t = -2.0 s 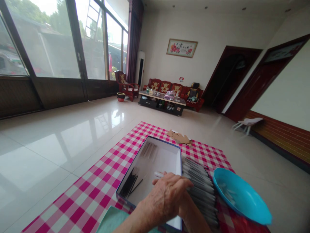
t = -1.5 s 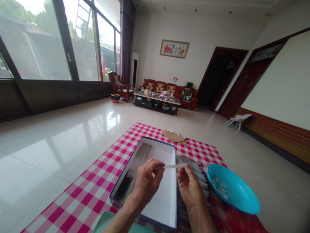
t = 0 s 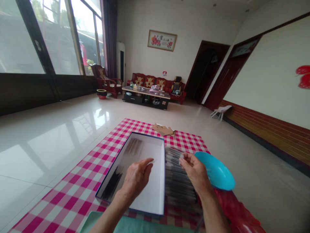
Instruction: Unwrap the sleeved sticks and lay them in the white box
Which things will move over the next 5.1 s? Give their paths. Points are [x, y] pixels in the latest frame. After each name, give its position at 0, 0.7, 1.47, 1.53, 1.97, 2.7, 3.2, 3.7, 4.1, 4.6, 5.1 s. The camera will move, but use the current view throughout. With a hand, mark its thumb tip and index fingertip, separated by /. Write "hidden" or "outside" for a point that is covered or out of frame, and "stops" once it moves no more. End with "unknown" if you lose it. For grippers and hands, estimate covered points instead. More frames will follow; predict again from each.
clear plastic pen barrel: [150, 162] [154, 170] [158, 167] [157, 166] [139, 144] [135, 146] [136, 146] [136, 146] hidden hidden hidden
clear plastic pen barrel: hidden hidden hidden hidden hidden hidden hidden hidden [203, 232] outside [188, 220]
thin black pen refill: [122, 188] [122, 188] [122, 188] [122, 188] [122, 188] [122, 188] [122, 188] [122, 188] [124, 196] hidden hidden
left hand: [150, 164]/[154, 161] [151, 173]/[156, 170] [157, 169]/[155, 154] [157, 168]/[155, 155] [143, 148]/[142, 145] [128, 157]/[134, 148] [131, 150]/[136, 148] [129, 153]/[132, 153] [131, 188]/[132, 183] [126, 182]/[123, 183] [127, 179]/[126, 182]
right hand: [181, 157]/[182, 155] [192, 167]/[191, 163] [165, 175]/[165, 175] [164, 175]/[163, 175] [184, 175]/[183, 171] [197, 176]/[195, 172] [197, 176]/[194, 173] [194, 175]/[191, 171] [203, 192]/[199, 187] [199, 230]/outside [194, 221]/[186, 223]

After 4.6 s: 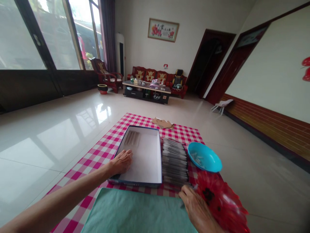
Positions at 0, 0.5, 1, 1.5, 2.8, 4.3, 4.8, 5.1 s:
clear plastic pen barrel: [186, 201] [178, 190] [161, 155] [156, 152] [153, 152] [146, 156] stops
left hand: [130, 165]/[127, 166] [131, 163]/[130, 165] [160, 155]/[161, 151] [156, 147]/[157, 152] [156, 153]/[157, 152] [159, 155]/[157, 156] stops
right hand: [188, 199]/[182, 203] [183, 191]/[177, 193] [164, 154]/[162, 149] [160, 156]/[158, 152] [165, 150]/[164, 152] [163, 154]/[162, 151] [163, 153]/[161, 149] [163, 152]/[161, 153]

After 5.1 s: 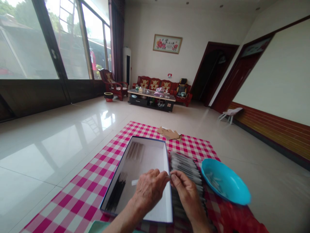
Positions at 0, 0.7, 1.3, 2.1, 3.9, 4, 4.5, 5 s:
clear plastic pen barrel: [151, 180] [151, 180] [148, 181] [148, 182] [122, 163] [123, 163] [153, 161] [151, 159]
small translucent pen cap: [135, 183] [134, 182] [131, 184] [133, 183] hidden hidden [143, 152] [152, 149]
left hand: [167, 178]/[164, 180] [166, 178]/[163, 181] [167, 180]/[166, 184] [168, 183]/[169, 188] [135, 156]/[138, 153] [137, 157]/[142, 154] [156, 168]/[159, 163] [152, 159]/[156, 157]
right hand: [173, 176]/[170, 175] [176, 177]/[173, 173] [173, 178]/[169, 176] [236, 227]/[232, 223] [130, 169]/[129, 172] [134, 168]/[135, 171] [167, 167]/[168, 168] [150, 181]/[149, 182]

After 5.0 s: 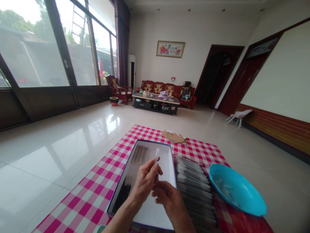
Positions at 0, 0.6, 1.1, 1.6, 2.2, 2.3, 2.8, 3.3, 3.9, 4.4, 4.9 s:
clear plastic pen barrel: [156, 163] [171, 182] [178, 189] [173, 184] [183, 194] [186, 197] [183, 183] [159, 204] [146, 158] [142, 158] [146, 158]
small translucent pen cap: [158, 153] [179, 178] [183, 185] [179, 182] [189, 190] [191, 193] [190, 181] [202, 199] [198, 215] [197, 214] [196, 212]
left hand: [158, 163]/[162, 162] [169, 183]/[170, 185] [179, 190]/[175, 197] [171, 185]/[172, 190] [185, 195]/[184, 204] [187, 194]/[188, 206] [186, 186]/[190, 186] [166, 184]/[166, 184] [150, 158]/[153, 158] [144, 156]/[143, 157] [144, 156]/[149, 157]
right hand: [156, 186]/[155, 186] [182, 176]/[182, 176] [187, 181]/[186, 177] [182, 175]/[179, 175] [195, 184]/[192, 180] [197, 184]/[194, 181] [196, 174]/[191, 172] [207, 194]/[202, 189] [201, 214]/[195, 207] unknown

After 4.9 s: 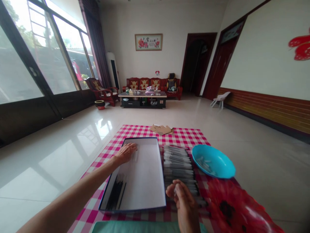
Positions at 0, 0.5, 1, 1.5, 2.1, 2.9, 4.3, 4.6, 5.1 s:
clear plastic pen barrel: hidden hidden [188, 211] [188, 213] [162, 194] [153, 181] [144, 178] stops
small translucent pen cap: [176, 188] [209, 186] [207, 165] hidden hidden hidden hidden hidden hidden
left hand: [132, 152]/[137, 152] [146, 178]/[155, 176] [146, 180]/[153, 178] [150, 185]/[158, 183] [164, 197]/[169, 195] [159, 182]/[162, 179] [159, 171]/[160, 173] stops
right hand: [178, 186]/[174, 183] [209, 184]/[207, 179] [208, 166]/[205, 163] [188, 210]/[182, 214] [170, 198]/[165, 198] [167, 177]/[165, 175] [166, 168]/[164, 167] [166, 168]/[164, 165] [165, 168]/[162, 165]

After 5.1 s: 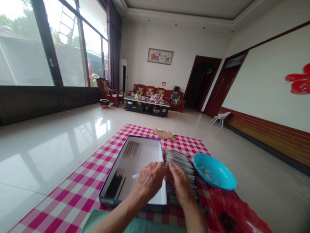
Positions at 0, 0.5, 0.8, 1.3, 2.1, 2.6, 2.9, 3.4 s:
clear plastic pen barrel: [149, 172] [150, 172] [148, 176] [150, 177] [152, 178] [147, 180] [148, 183] hidden
thin black pen refill: hidden hidden hidden hidden hidden [174, 178] [184, 169] [124, 173]
left hand: [163, 169]/[163, 171] [165, 171]/[163, 174] [162, 176]/[161, 178] [165, 178]/[165, 178] [167, 181]/[169, 180] [166, 181]/[165, 185] [167, 184]/[165, 187] [168, 195]/[165, 193]
right hand: [170, 165]/[166, 162] [170, 166]/[169, 167] [173, 179]/[172, 175] [184, 180]/[182, 179] [171, 182]/[168, 178] [182, 179]/[182, 176] [198, 163]/[199, 163] [127, 149]/[128, 150]

